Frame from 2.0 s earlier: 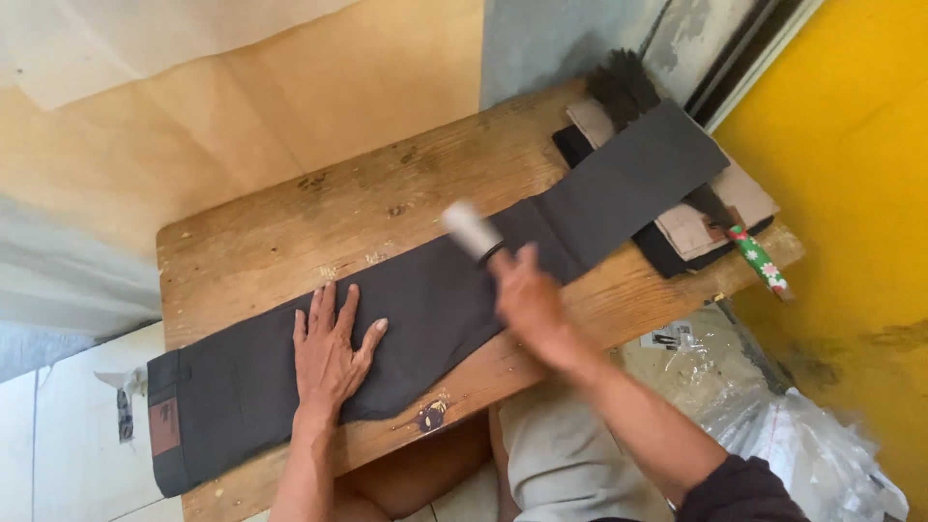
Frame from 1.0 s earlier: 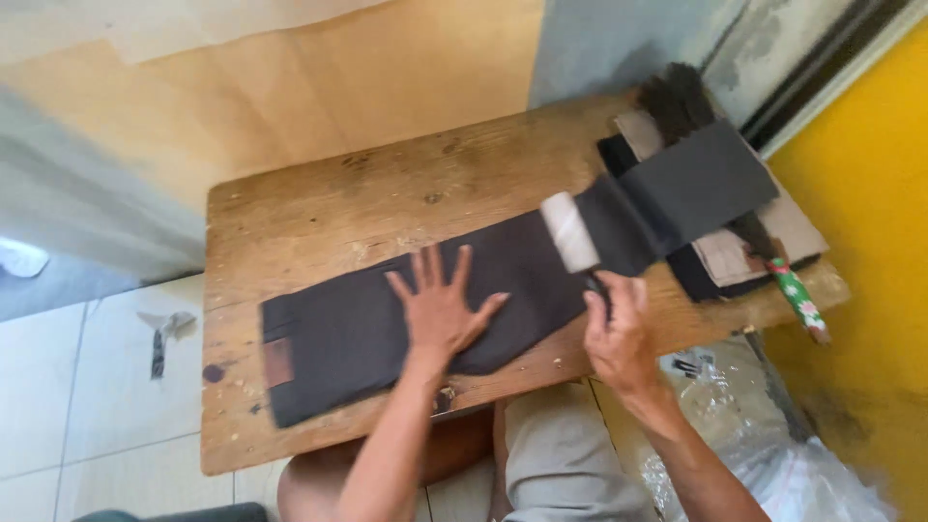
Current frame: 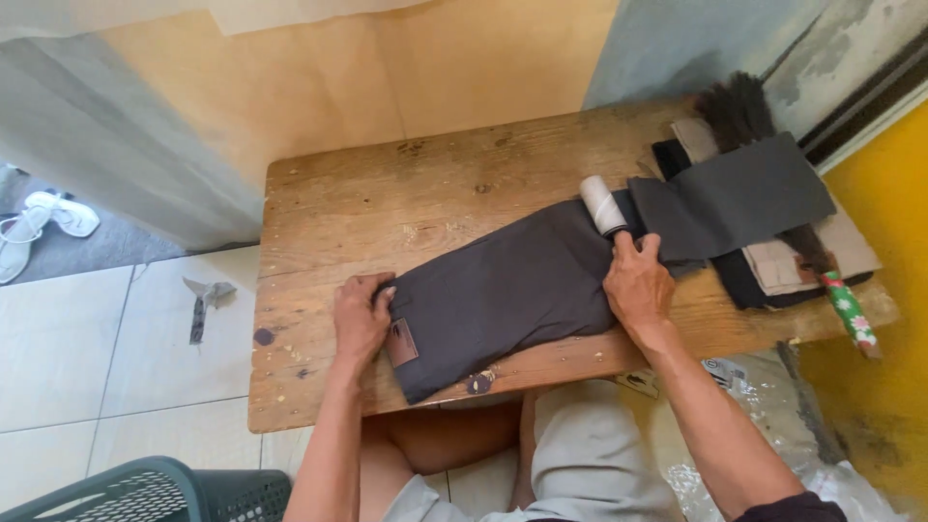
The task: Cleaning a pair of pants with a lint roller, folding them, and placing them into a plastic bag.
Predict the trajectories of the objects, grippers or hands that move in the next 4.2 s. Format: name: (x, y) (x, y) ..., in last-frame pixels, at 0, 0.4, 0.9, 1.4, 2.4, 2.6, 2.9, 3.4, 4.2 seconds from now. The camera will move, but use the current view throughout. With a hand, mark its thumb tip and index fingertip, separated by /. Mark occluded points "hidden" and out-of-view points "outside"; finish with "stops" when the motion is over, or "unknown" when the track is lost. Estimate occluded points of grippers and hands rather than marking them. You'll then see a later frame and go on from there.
lint roller with black handle: (610, 220) (435, 328) (456, 323) (460, 362) (507, 321) (464, 345) (456, 321) (434, 302) (416, 366)
left hand: (392, 290)/(394, 274) (412, 337)/(391, 294) (430, 349)/(385, 291) (427, 349)/(386, 292) (374, 323)/(376, 290) (374, 326)/(365, 288) (373, 328)/(364, 290) (364, 327)/(348, 282) (295, 316)/(351, 278)
right hand: (617, 250)/(620, 251) (477, 365)/(455, 344) (484, 364)/(477, 339) (505, 408)/(483, 373) (526, 357)/(519, 344) (498, 368)/(487, 358) (482, 346)/(474, 340) (458, 326)/(451, 314) (441, 369)/(447, 371)

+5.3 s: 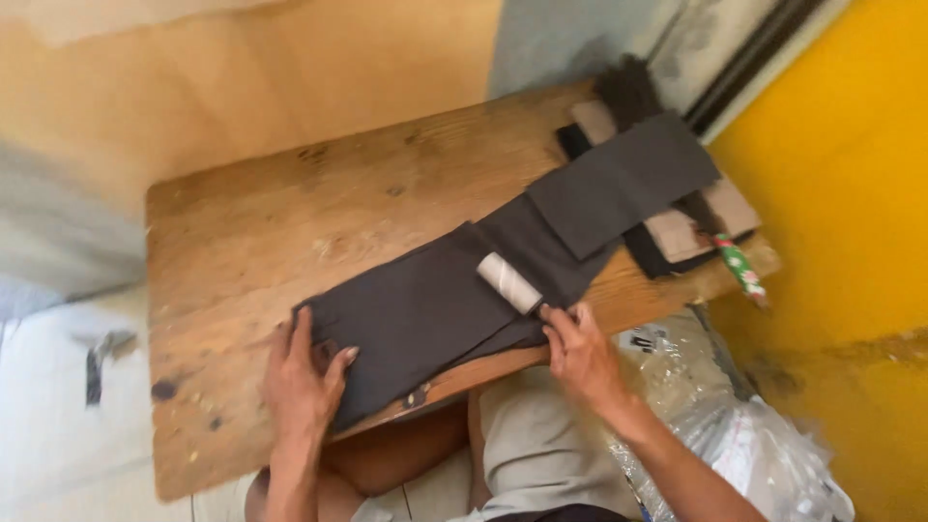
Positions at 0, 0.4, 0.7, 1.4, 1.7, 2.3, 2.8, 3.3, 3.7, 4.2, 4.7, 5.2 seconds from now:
dark grey pants: (493, 276) (487, 265) (467, 270) (476, 275) (476, 275) (462, 273) (484, 268) (462, 283) (474, 285) (481, 279) (459, 159) (475, 268)
lint roller with black handle: (521, 294) (580, 252) (583, 235) (370, 84) (376, 97) stops
left hand: (349, 349)/(304, 310) (316, 353)/(260, 334) (268, 356)/(208, 340) (270, 351)/(212, 339) (267, 353)/(211, 341) (266, 349)/(207, 335) (269, 345)/(213, 336) (217, 379)/(201, 371) (200, 366)/(176, 349) (226, 340)/(222, 324) (77, 352)/(80, 336) (213, 432)/(212, 415)
right hand: (547, 331)/(542, 311) (600, 297)/(600, 283) (596, 277)/(598, 259) (377, 48)/(367, 25) (363, 66)/(370, 52) (478, 212)/(478, 188) (584, 227)/(613, 165) (618, 179)/(606, 145) (630, 173)/(620, 158) (633, 172)/(628, 157) (787, 113)/(785, 87) (730, 190)/(724, 190)

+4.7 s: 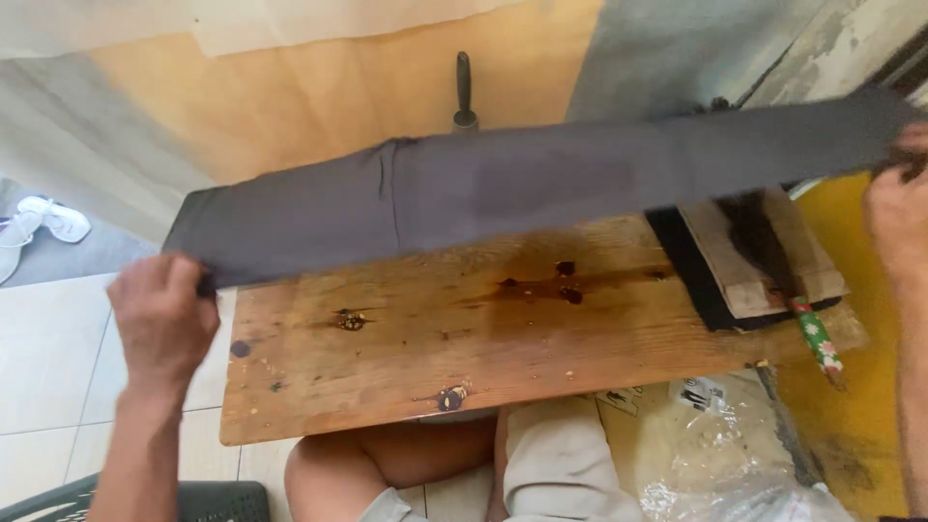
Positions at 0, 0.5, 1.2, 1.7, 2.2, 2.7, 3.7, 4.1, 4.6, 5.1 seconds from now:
dark grey pants: (529, 177) (529, 284) (507, 294) stops
left hand: (187, 296)/(191, 284) (273, 388)/(275, 373) (333, 295)/(319, 267) (343, 285)/(323, 250) (337, 301)/(322, 293) (331, 272)/(306, 266) (519, 462)/(507, 469) (381, 348)/(379, 334) (329, 309)/(306, 274) (331, 374)/(329, 354)
right hand: (898, 170)/(900, 143) (819, 245)/(812, 244) (604, 281)/(616, 259) (538, 293)/(560, 271) stops

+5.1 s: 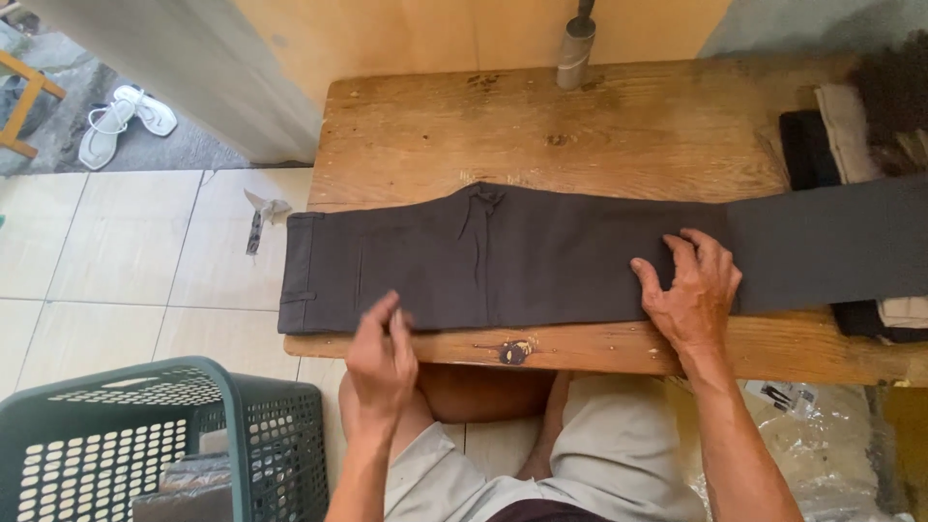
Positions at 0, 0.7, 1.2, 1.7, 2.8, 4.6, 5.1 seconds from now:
feather duster with green floral handle: (906, 152) (906, 152) (906, 152) outside (422, 387) outside outside
left hand: (395, 316)/(395, 295) (394, 246)/(390, 214) (492, 420)/(494, 402) (482, 411)/(488, 392) (327, 346)/(322, 334) unknown
right hand: (633, 260)/(666, 242) (631, 262)/(663, 243) (721, 271)/(745, 252) outside (538, 408)/(504, 380) outside outside

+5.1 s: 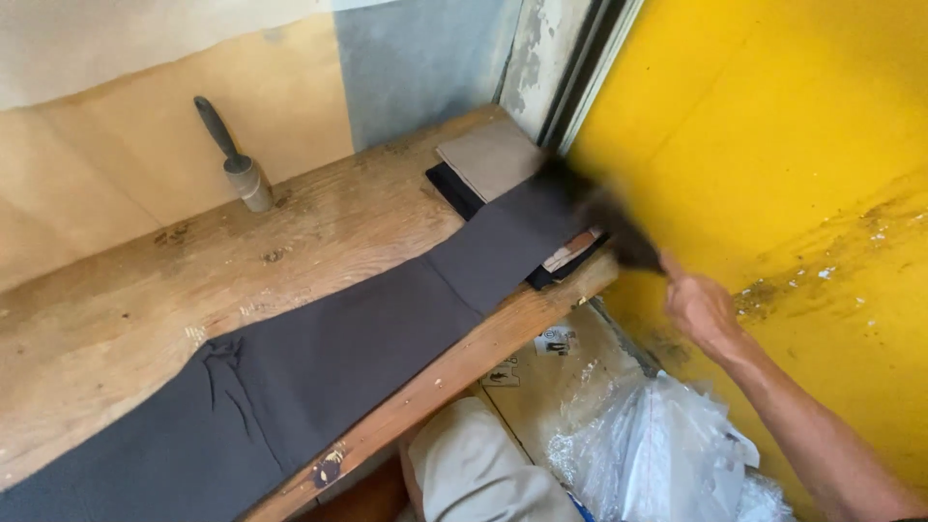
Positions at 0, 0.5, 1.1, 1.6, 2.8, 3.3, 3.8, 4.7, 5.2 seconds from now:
dark grey pants: (336, 358) (336, 358) (336, 358) (336, 358) (336, 358) (360, 348) (346, 360) (314, 386) (313, 383)
feather duster with green floral handle: (609, 220) (423, 434) (295, 404) outside (303, 244) stops
right hand: (668, 287)/(666, 262) (525, 419)/(502, 394) (393, 452)/(375, 425) outside (520, 235)/(534, 219) (571, 213)/(596, 203) unknown

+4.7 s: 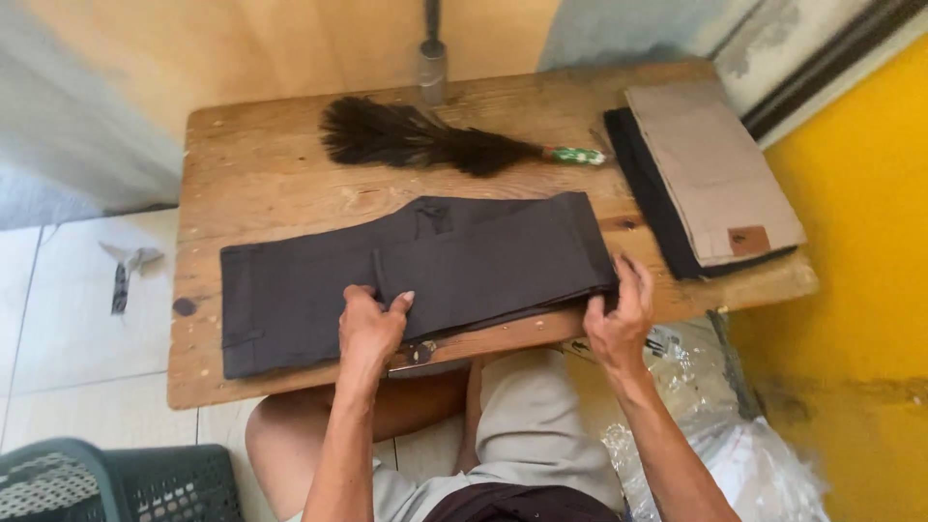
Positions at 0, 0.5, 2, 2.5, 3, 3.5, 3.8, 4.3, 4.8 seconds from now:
dark grey pants: (435, 276) (436, 273) (405, 280) (408, 281) (416, 281) (414, 278) (403, 279) (409, 276) (412, 274)
left hand: (410, 297)/(372, 293) (407, 276)/(388, 279) (316, 315)/(303, 315) (314, 319)/(297, 322) (319, 319)/(301, 317) (318, 318)/(298, 315) (315, 316)/(299, 320) (310, 312)/(296, 309) (305, 321)/(288, 304)
right hand: (598, 295)/(610, 258) (604, 292)/(605, 249) (570, 303)/(557, 253) (561, 322)/(546, 261) (511, 180)/(512, 188) (512, 189)/(527, 176) (477, 235)/(492, 195) (465, 251)/(511, 208) (451, 267)/(507, 205)

